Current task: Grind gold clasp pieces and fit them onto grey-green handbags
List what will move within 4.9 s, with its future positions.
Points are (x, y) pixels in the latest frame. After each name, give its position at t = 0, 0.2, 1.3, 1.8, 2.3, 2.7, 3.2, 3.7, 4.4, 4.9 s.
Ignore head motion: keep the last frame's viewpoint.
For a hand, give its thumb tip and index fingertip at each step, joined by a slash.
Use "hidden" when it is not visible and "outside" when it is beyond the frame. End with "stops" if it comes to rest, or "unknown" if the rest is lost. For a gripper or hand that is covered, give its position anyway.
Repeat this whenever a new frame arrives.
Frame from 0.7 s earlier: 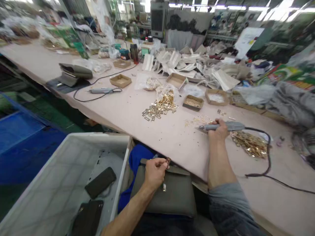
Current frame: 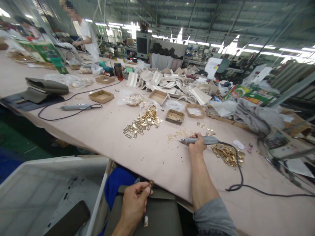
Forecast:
grey corded rotary tool: (200, 140) (200, 140) hidden hidden (201, 140) (208, 145) (192, 197) (174, 207) (156, 212) (147, 209)
grey-green handbag: (150, 215) (150, 215) (150, 214) (151, 215) (150, 215) (148, 224) outside outside outside outside
left hand: (151, 185)/(151, 189) (151, 185)/(151, 189) (152, 186)/(151, 189) (152, 186)/(151, 189) (152, 186)/(151, 189) (153, 190)/(152, 189) (146, 199)/(150, 191) (144, 200)/(148, 192) (143, 203)/(147, 198) (142, 208)/(147, 206)

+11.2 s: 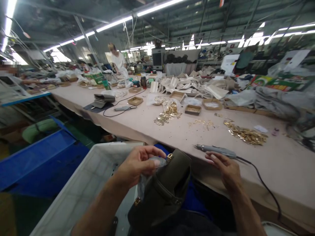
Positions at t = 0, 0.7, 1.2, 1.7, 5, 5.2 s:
grey-green handbag: (163, 192) (179, 179) (181, 172) (185, 169) (182, 160) (181, 163)
gold clasp piece: hidden hidden hidden hidden (209, 132) (188, 150)
left hand: (164, 164)/(165, 158) (166, 148)/(165, 144) (182, 163)/(178, 154) (182, 158)/(186, 157) (184, 153)/(183, 158) (182, 156)/(182, 158)
right hand: (211, 157)/(209, 153) (192, 162)/(194, 163) (190, 157)/(192, 158) (194, 156)/(195, 159) (210, 133)/(209, 133) (191, 148)/(187, 150)

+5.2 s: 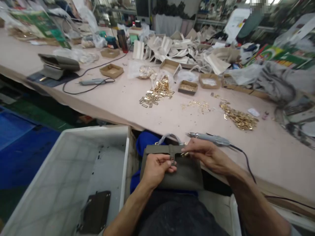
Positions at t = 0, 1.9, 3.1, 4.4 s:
grey-green handbag: (173, 168) (176, 161) (180, 166) (177, 167)
gold clasp piece: (185, 154) (175, 158) (177, 164) (177, 163)
left hand: (176, 160)/(175, 159) (183, 162)/(176, 160) (180, 163)/(176, 164) (181, 162)/(175, 166)
right hand: (190, 153)/(184, 153) (175, 162)/(173, 155) (177, 167)/(177, 167) (176, 168)/(178, 174)

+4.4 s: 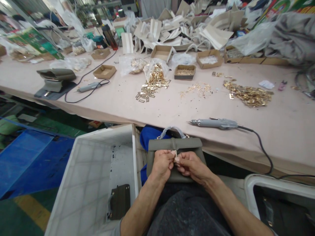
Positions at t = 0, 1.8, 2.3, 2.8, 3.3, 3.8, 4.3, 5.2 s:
grey-green handbag: (176, 158) (170, 159) (171, 160) (171, 161) (171, 162) (171, 170) (172, 164) (170, 160)
gold clasp piece: (176, 155) (169, 156) (171, 156) (172, 156) (169, 156) (168, 147) (170, 141) (169, 138)
left hand: (179, 153)/(174, 158) (173, 151)/(169, 156) (175, 151)/(170, 156) (174, 153)/(172, 158) (170, 155)/(167, 155) (168, 154)/(168, 146) (169, 141)/(171, 139) (170, 142)/(169, 138)

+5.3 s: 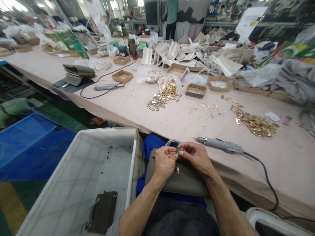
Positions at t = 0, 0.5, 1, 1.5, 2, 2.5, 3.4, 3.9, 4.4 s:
grey-green handbag: (178, 174) (178, 174) (178, 175) (177, 175) (177, 175) (178, 176) (180, 177) (173, 180) (162, 177)
left hand: (179, 156)/(178, 151) (178, 158)/(178, 153) (177, 158)/(176, 154) (180, 155)/(177, 152) (179, 159)/(177, 153) (180, 161)/(179, 155) (182, 160)/(180, 156) (181, 163)/(183, 163) (173, 159)/(175, 166)
right hand: (178, 152)/(178, 148) (179, 156)/(179, 149) (179, 150)/(178, 152) (180, 149)/(179, 151) (179, 149)/(178, 152) (179, 151)/(178, 153) (181, 152)/(180, 155) (181, 155)/(184, 154) (171, 150)/(175, 153)

